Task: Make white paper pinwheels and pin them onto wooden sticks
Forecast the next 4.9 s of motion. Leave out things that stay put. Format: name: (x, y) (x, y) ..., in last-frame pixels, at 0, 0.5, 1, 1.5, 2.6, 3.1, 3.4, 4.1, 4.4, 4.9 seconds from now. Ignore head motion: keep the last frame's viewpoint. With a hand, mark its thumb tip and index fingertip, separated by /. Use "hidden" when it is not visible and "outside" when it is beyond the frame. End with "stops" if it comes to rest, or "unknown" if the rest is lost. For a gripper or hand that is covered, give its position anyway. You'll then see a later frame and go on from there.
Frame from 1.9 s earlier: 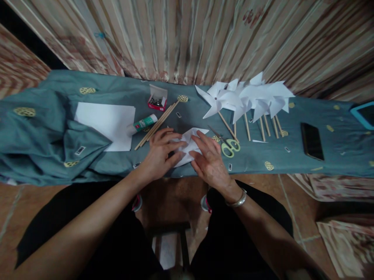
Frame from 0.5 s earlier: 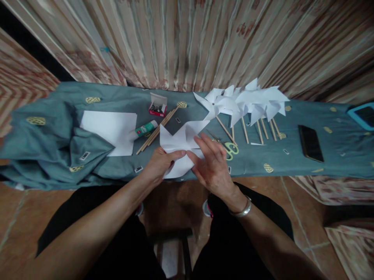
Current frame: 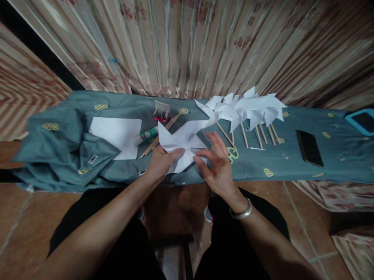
white paper pinwheel: (185, 146) (185, 143) (185, 144) (176, 138) (84, 102) (86, 104) (88, 105) (88, 103) (86, 103) (104, 108)
left hand: (188, 150)/(184, 144) (188, 146)/(183, 141) (188, 147)/(182, 140) (181, 141)/(174, 137) (93, 109)/(82, 109) (93, 110)/(84, 107) (93, 110)/(85, 105) (91, 109)/(85, 106) (90, 110)/(83, 105) (107, 113)/(100, 109)
right hand: (197, 159)/(195, 155) (194, 152)/(194, 155) (193, 151)/(193, 155) (191, 151)/(191, 152) (161, 116)/(160, 117) (161, 115)/(160, 114) (161, 114)/(160, 113) (161, 114)/(160, 115) (161, 113)/(160, 115) (174, 120)/(175, 123)

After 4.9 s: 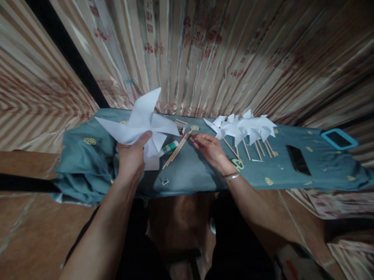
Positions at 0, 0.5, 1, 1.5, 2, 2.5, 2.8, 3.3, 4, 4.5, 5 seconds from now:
white paper pinwheel: (149, 128) (184, 138) (191, 141) (195, 143) (195, 145) (205, 152) (208, 153) (209, 157) (208, 158) stops
metal thumbtack: (192, 138) (211, 152) (211, 156) (208, 162) (210, 160) (213, 158) (212, 157) (212, 158) (210, 160) stops
left hand: (153, 131)/(144, 128) (187, 139)/(180, 138) (194, 142)/(186, 140) (197, 145)/(190, 142) (199, 146)/(193, 144) (207, 154)/(201, 150) (209, 156)/(203, 155) (210, 159)/(204, 158) stops
right hand: (195, 136)/(195, 138) (212, 151)/(211, 152) (211, 157)/(211, 158) (210, 164)/(205, 164) (212, 163)/(207, 164) (214, 162)/(212, 161) (213, 160)/(211, 159) (213, 161)/(212, 159) (213, 162)/(211, 163) stops

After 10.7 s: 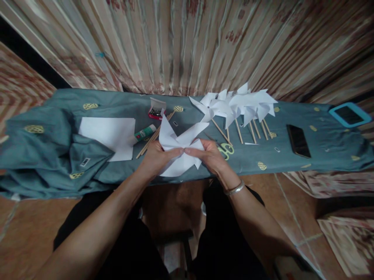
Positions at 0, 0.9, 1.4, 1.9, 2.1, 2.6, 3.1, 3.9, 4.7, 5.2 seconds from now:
white paper pinwheel: (183, 149) (189, 149) (194, 155) (196, 157) (195, 158) (205, 157) (214, 155) (214, 156) (211, 160) (211, 166)
wooden stick: (158, 134) (158, 134) (160, 127) (163, 132) (167, 135) (197, 146) (204, 150) (208, 150) (203, 154) (195, 159)
left hand: (186, 151)/(182, 146) (168, 131)/(175, 135) (163, 134)/(169, 134) (167, 132)/(168, 128) (167, 136)/(168, 138) (188, 154)/(189, 154) (188, 159)/(183, 166) (191, 161)/(186, 166) (185, 163)/(186, 165) (178, 169)/(189, 169)
right hand: (185, 152)/(187, 149) (193, 150)/(194, 149) (197, 158)/(196, 155) (199, 160)/(198, 157) (199, 160)/(198, 159) (215, 161)/(210, 159) (225, 157)/(224, 152) (228, 156)/(224, 154) (229, 160)/(223, 156) (226, 165)/(218, 162)

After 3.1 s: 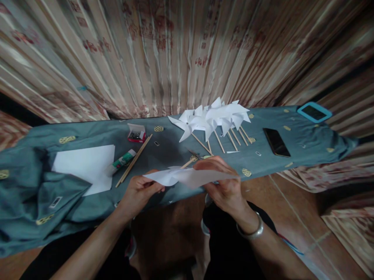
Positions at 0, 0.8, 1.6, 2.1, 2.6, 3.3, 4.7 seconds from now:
white paper pinwheel: (186, 177) (186, 177) (186, 181) (186, 187) (174, 191) (161, 191) (160, 188)
wooden stick: (179, 171) (180, 172) (176, 177) (166, 185) (153, 216) (146, 249) (148, 240)
left hand: (166, 182)/(163, 190) (168, 184)/(164, 190) (162, 187)/(164, 189) (154, 196)/(165, 194) (156, 213)/(160, 212) (160, 226)/(161, 217) (159, 223)/(168, 218)
right hand: (198, 175)/(194, 173) (200, 174)/(194, 174) (202, 178)/(193, 177) (200, 184)/(192, 183) (181, 188)/(181, 187) (166, 189)/(170, 186) (164, 187)/(171, 180)

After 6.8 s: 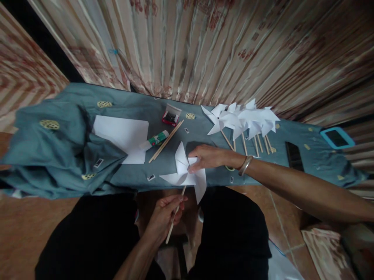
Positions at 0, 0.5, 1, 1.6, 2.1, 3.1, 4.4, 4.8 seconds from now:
white paper pinwheel: (188, 170) (192, 165) (208, 117) (205, 111) (207, 110) (212, 115) stops
metal thumbtack: hidden (192, 165) (209, 116) (205, 111) (207, 109) (212, 114) stops
wooden stick: (178, 207) (181, 207) (204, 159) (198, 145) (201, 143) (204, 146) stops
left hand: (186, 196)/(187, 201) (189, 196)/(188, 199) (213, 150)/(209, 152) (206, 140)/(202, 140) (207, 147)/(200, 143) (210, 149)/(203, 146) stops
right hand: (189, 174)/(199, 168) (206, 151)/(205, 144) (236, 140)/(230, 138) (195, 159)/(193, 164) (198, 158)/(196, 162) (222, 139)/(221, 140) (213, 140)/(211, 150) (210, 142)/(210, 151)

